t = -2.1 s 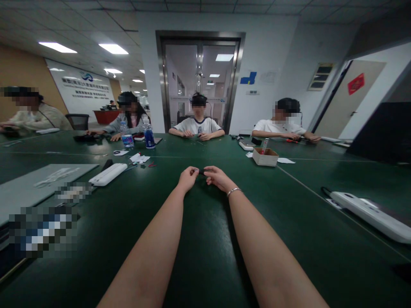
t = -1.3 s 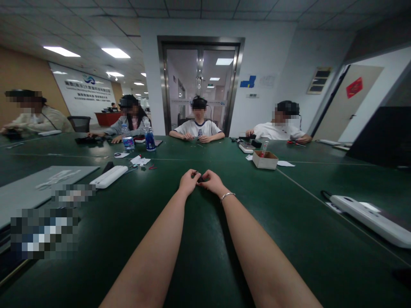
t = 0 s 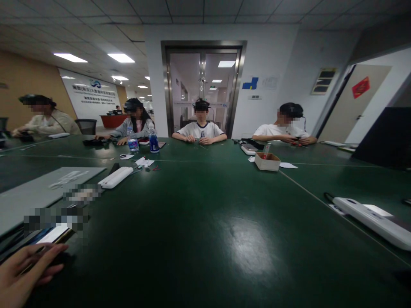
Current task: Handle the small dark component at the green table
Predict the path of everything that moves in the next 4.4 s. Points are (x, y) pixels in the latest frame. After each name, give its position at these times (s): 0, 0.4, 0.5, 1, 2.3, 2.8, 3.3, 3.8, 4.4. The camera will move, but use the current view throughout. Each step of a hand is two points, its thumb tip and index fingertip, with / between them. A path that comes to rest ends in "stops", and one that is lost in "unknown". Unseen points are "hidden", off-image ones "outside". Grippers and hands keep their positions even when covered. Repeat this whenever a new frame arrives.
small dark component: hidden hidden (337, 235) (239, 193) (204, 176) stops
small dark piece with white end: hidden hidden hidden (104, 182) (199, 175) (197, 176) (197, 175) hidden hidden

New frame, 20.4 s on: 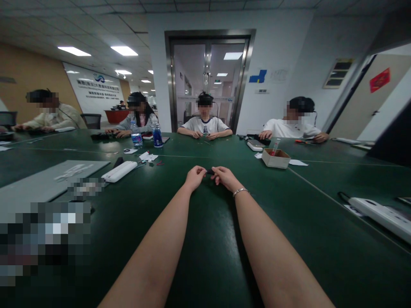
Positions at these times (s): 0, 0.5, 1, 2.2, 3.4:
right hand: (211, 168)/(211, 170) (211, 171)/(211, 169) (212, 172)/(211, 169) (211, 173)/(211, 170) (208, 176)/(209, 170)

